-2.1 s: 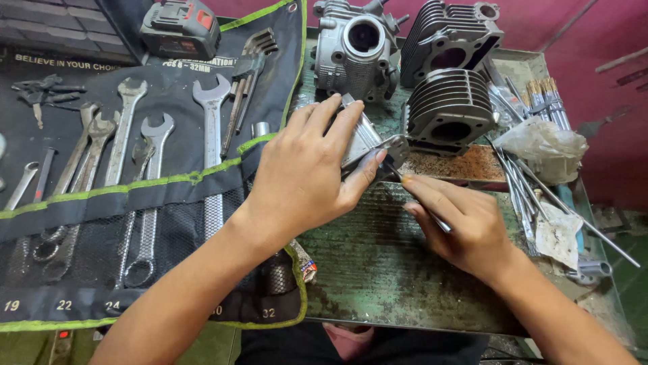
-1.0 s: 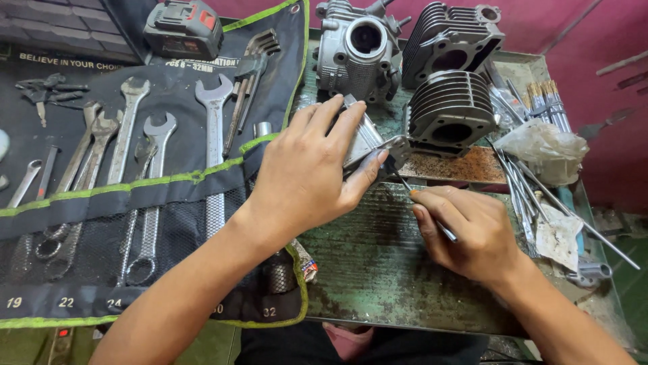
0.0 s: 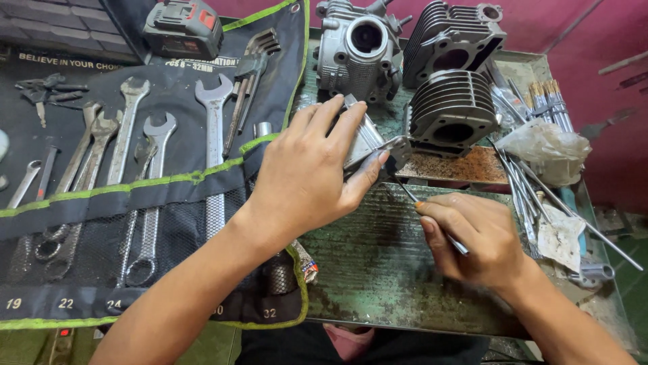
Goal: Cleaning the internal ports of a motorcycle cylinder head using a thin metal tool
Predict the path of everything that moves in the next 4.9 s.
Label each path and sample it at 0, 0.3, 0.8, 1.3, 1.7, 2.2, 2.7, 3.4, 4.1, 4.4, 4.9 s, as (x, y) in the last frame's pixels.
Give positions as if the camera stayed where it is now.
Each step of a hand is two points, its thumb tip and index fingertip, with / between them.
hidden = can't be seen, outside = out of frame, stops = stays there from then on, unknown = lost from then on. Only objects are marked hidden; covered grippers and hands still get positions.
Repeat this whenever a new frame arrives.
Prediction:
thin metal-handled brush: (428, 212) (419, 201) (421, 206) (422, 211) (424, 208) (425, 203) (425, 203) (410, 209) (420, 208) (424, 208) (416, 210)
right hand: (426, 221)/(420, 210) (417, 215)/(412, 198) (421, 218)/(414, 204) (422, 226)/(414, 207) (426, 220)/(417, 205) (429, 216)/(418, 202) (430, 217)/(419, 201) (412, 230)/(407, 206) (426, 227)/(416, 204) (431, 228)/(419, 205) (416, 228)/(413, 211)

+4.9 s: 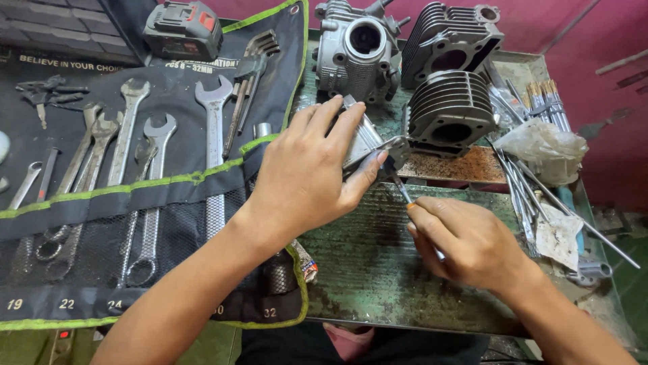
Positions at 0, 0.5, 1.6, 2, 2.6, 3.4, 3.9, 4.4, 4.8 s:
thin metal-handled brush: (414, 209) (415, 201) (412, 201) (417, 208) (428, 212) (467, 206) (476, 194) (463, 195) (441, 211)
right hand: (414, 227)/(411, 210) (415, 219)/(411, 199) (411, 218)/(408, 200) (420, 225)/(414, 208) (432, 224)/(425, 209) (482, 207)/(469, 200) (493, 197)/(479, 191) (479, 199)/(466, 191) (449, 216)/(438, 208)

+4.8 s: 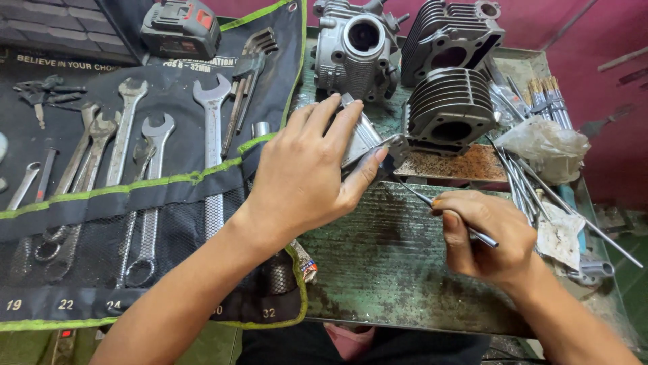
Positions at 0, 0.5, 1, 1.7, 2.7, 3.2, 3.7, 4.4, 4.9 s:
thin metal-handled brush: (441, 210) (445, 212) (436, 204) (440, 210) (423, 209) (427, 208) (426, 206) (424, 204) (433, 211)
right hand: (449, 215)/(439, 207) (453, 214)/(445, 213) (440, 212)/(433, 201) (448, 216)/(440, 210) (425, 225)/(421, 214) (433, 222)/(425, 208) (430, 218)/(424, 207) (428, 218)/(423, 205) (437, 220)/(428, 207)

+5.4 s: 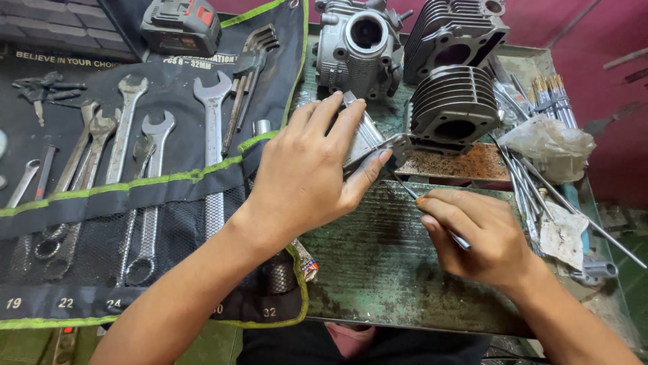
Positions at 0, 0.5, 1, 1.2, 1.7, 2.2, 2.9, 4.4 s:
grey motorcycle cylinder head: (359, 152) (359, 152) (360, 152) (360, 152) (360, 152) (360, 153) (359, 152) (358, 180)
thin metal-handled brush: (425, 206) (437, 211) (429, 211) (430, 210) (429, 211) (428, 211) (439, 204) (474, 248)
left hand: (385, 155)/(361, 103) (385, 155)/(361, 103) (386, 155)/(360, 103) (386, 156)/(360, 104) (386, 156)/(361, 104) (386, 157)/(360, 104) (385, 157)/(360, 104) (389, 160)/(374, 128)
right hand: (428, 219)/(422, 205) (439, 218)/(433, 211) (434, 221)/(426, 211) (437, 222)/(428, 210) (436, 222)/(427, 210) (426, 225)/(427, 209) (437, 213)/(439, 199) (500, 279)/(478, 241)

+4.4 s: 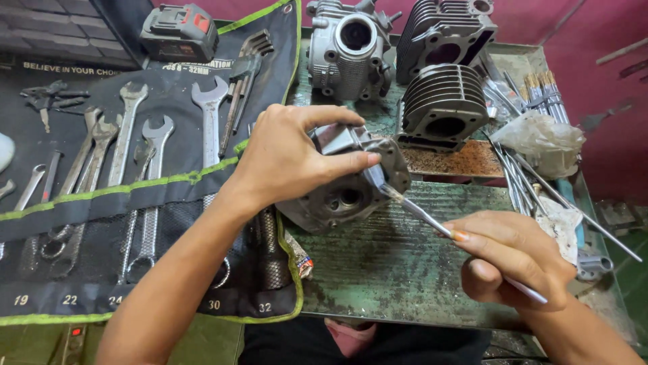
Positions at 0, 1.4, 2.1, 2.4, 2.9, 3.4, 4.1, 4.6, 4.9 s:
grey motorcycle cylinder head: (346, 177) (366, 168) stops
thin metal-handled brush: (458, 240) (447, 231) (424, 222) (415, 229) (406, 231) (411, 226) (417, 227) (432, 218) (427, 224)
left hand: (375, 157)/(361, 126) (360, 144)/(363, 106) (362, 141)/(360, 114) stops
right hand: (482, 270)/(462, 234) (448, 235)/(439, 223) (430, 237)/(421, 215) (416, 246)/(410, 226) (407, 252)/(401, 229) (414, 240)/(402, 224) (423, 242)/(409, 224) (439, 226)/(428, 216) (433, 235)/(422, 222)

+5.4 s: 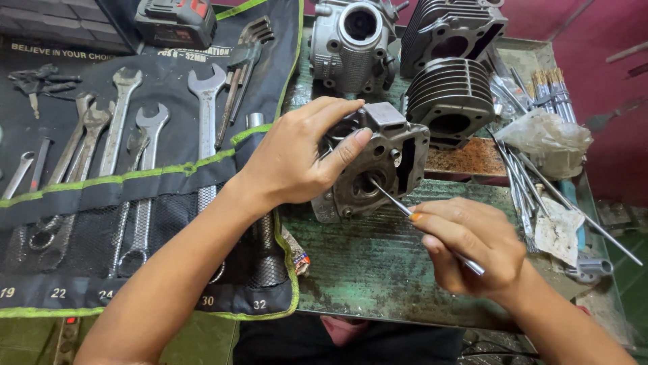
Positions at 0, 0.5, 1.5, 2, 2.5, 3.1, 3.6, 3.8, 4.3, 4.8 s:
grey motorcycle cylinder head: (370, 162) (369, 162) (367, 161) (367, 159) (363, 148) (340, 130) (344, 130) (350, 150) (347, 159) (345, 150)
thin metal-handled brush: (425, 225) (406, 234) (413, 233) (422, 229) (412, 207) (376, 192) (385, 195) (399, 191) (406, 145) (424, 110)
left hand: (365, 138)/(363, 108) (365, 138)/(363, 106) (366, 155)/(368, 103) (374, 120)/(368, 110) (373, 92)/(368, 92) (318, 67)/(305, 105) (302, 62)/(304, 65) (332, 87)/(332, 74) (340, 90)/(332, 86) (327, 66)/(318, 66)
right hand: (430, 241)/(420, 219) (405, 251)/(397, 231) (421, 252)/(405, 228) (430, 249)/(417, 224) (421, 231)/(408, 206) (379, 212)/(373, 192) (393, 229)/(383, 199) (408, 226)/(400, 194) (398, 198)/(391, 158) (379, 201)/(390, 132)

